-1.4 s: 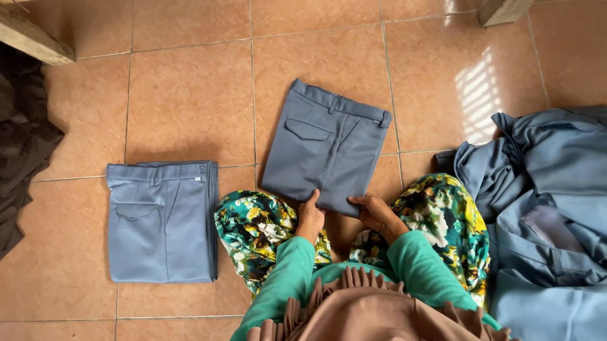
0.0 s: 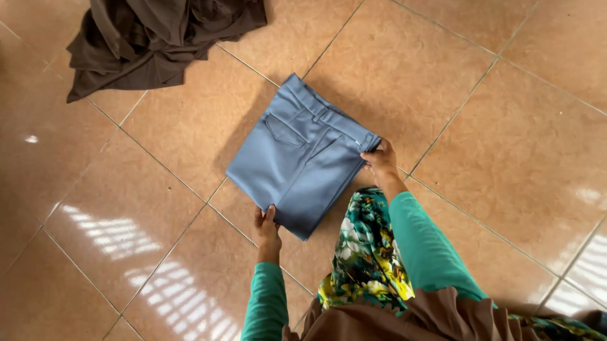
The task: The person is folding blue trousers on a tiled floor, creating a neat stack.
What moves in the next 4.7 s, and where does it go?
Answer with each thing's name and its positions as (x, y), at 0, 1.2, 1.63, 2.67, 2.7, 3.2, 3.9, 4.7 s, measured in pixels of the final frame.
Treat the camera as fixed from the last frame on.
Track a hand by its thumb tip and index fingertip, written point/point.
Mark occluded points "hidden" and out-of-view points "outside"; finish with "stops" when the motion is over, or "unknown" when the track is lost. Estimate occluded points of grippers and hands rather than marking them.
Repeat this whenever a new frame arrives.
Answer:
left hand: (273, 204)/(259, 199) (352, 162)/(335, 141) (416, 169)/(407, 145) (545, 255)/(554, 231) (555, 264)/(565, 240) outside (581, 326)/(579, 293) outside
right hand: (359, 152)/(378, 137) (371, 164)/(385, 138) (430, 180)/(454, 158) (564, 266)/outside (573, 275)/outside outside outside outside

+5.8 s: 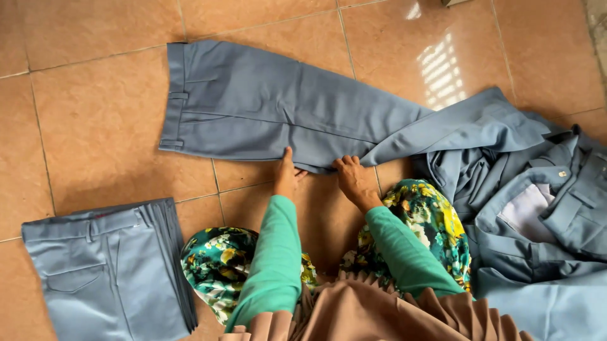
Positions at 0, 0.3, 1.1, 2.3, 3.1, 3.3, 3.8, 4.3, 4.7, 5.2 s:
blue trousers: (318, 116) (313, 118) (258, 151) (274, 151) (292, 153) (318, 153) (271, 136) (270, 135) (276, 137) (298, 138)
left hand: (287, 144)/(286, 159) (250, 137)/(251, 154) (270, 202)/(267, 177) (288, 197)/(287, 195) (318, 193)/(318, 177) (342, 205)/(352, 185) (371, 227)/(362, 218) (274, 170)/(265, 154) (281, 179)/(273, 160) (304, 190)/(307, 172)
right hand: (344, 172)/(340, 170) (366, 167)/(358, 160) (387, 126)/(406, 99) (417, 159)/(440, 141) (469, 163)/(471, 159) (500, 174)/(493, 158) (315, 148)/(328, 121) (369, 180)/(398, 158) (388, 178)/(420, 160) (400, 182)/(422, 149)

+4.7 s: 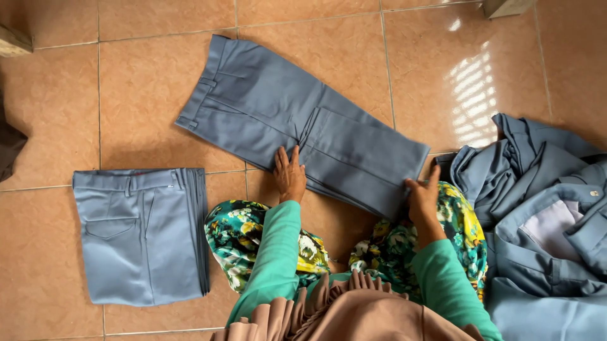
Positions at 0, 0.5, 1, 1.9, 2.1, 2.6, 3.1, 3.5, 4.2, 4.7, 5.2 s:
blue trousers: (302, 128) (322, 133) (330, 155) (339, 151) (337, 151) (333, 155) (280, 155) (329, 156) (328, 170) (279, 159) (139, 219)
left hand: (302, 166)/(296, 147) (322, 181)/(327, 164) (365, 211)/(354, 217) (284, 172)/(278, 171) (289, 182)/(266, 172) (295, 187)/(291, 185) (307, 169)/(282, 147) (330, 209)/(336, 230) (319, 201)/(301, 192) (224, 196)/(223, 185) (120, 289)/(111, 286)
right hand: (405, 177)/(440, 164) (417, 179)/(442, 149) (308, 167)/(324, 125) (357, 198)/(361, 170) (357, 202)/(363, 175) (346, 216)/(353, 179) (320, 210)/(323, 193) (343, 194)/(338, 196) (377, 164)/(371, 170) (320, 116)/(334, 122) (173, 162)/(181, 144)

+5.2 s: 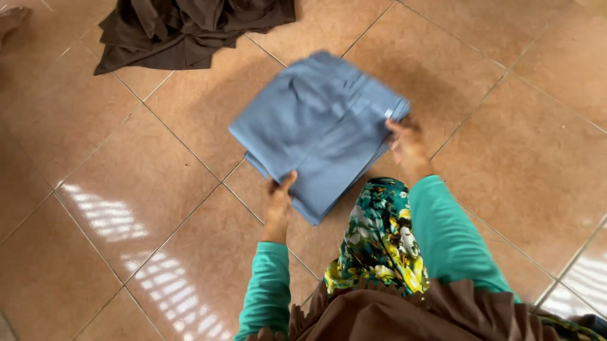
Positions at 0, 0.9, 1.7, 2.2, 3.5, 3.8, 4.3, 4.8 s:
blue trousers: (318, 133) (315, 148) (320, 136) stops
left hand: (299, 167)/(282, 158) (286, 191)/(262, 190) (366, 144)/(352, 125) (422, 155)/(417, 133) outside outside outside (545, 312)/(552, 301)
right hand: (386, 119)/(398, 112) (372, 144)/(392, 135) (396, 149)/(417, 127) (448, 170)/(475, 153) outside outside outside outside

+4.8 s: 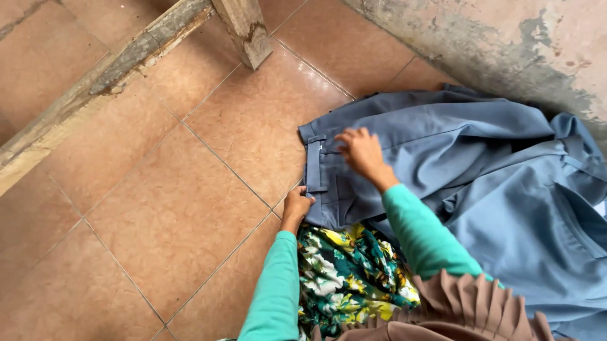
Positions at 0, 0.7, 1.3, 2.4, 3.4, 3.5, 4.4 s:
blue trousers: (417, 152) (410, 150) (403, 149) (360, 150) (235, 205) (224, 215) (182, 260)
left hand: (314, 198)/(307, 187) (319, 149)/(323, 141) (308, 147)/(296, 113) (231, 149)/(231, 140) (141, 330)/(135, 314) (142, 339)/(111, 334) (139, 302)/(161, 289)
right hand: (340, 150)/(336, 139) (342, 138)/(339, 129) (326, 123)/(319, 117) (377, 112)/(392, 102) (263, 234)/(263, 234) (248, 247)/(249, 247) (266, 249)/(268, 239)

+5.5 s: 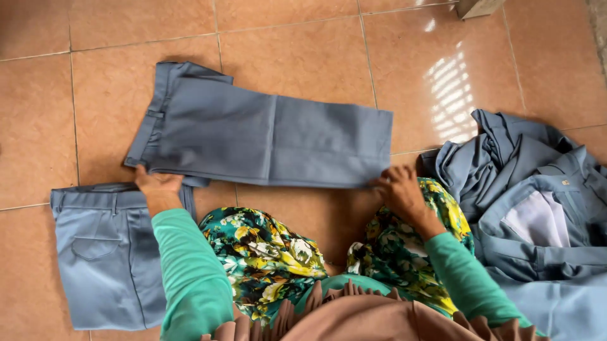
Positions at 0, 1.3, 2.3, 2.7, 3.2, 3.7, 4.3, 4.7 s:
blue trousers: (261, 133) (268, 134) (266, 139) (267, 138) (285, 138) (330, 131) (287, 129) (283, 126)
left hand: (134, 163)/(160, 151) (268, 181)/(267, 178) (269, 192)/(266, 190) (270, 180)/(263, 161) (300, 173)/(293, 154) (392, 159)/(390, 150) (290, 156)/(283, 152) (310, 157)/(306, 137)
right hand: (378, 190)/(375, 184) (377, 172)/(391, 152) (365, 166)/(388, 157) (365, 167)/(389, 158) (394, 155)/(399, 135) (428, 127)/(436, 103) (372, 170)/(380, 146) (353, 155)/(354, 134)

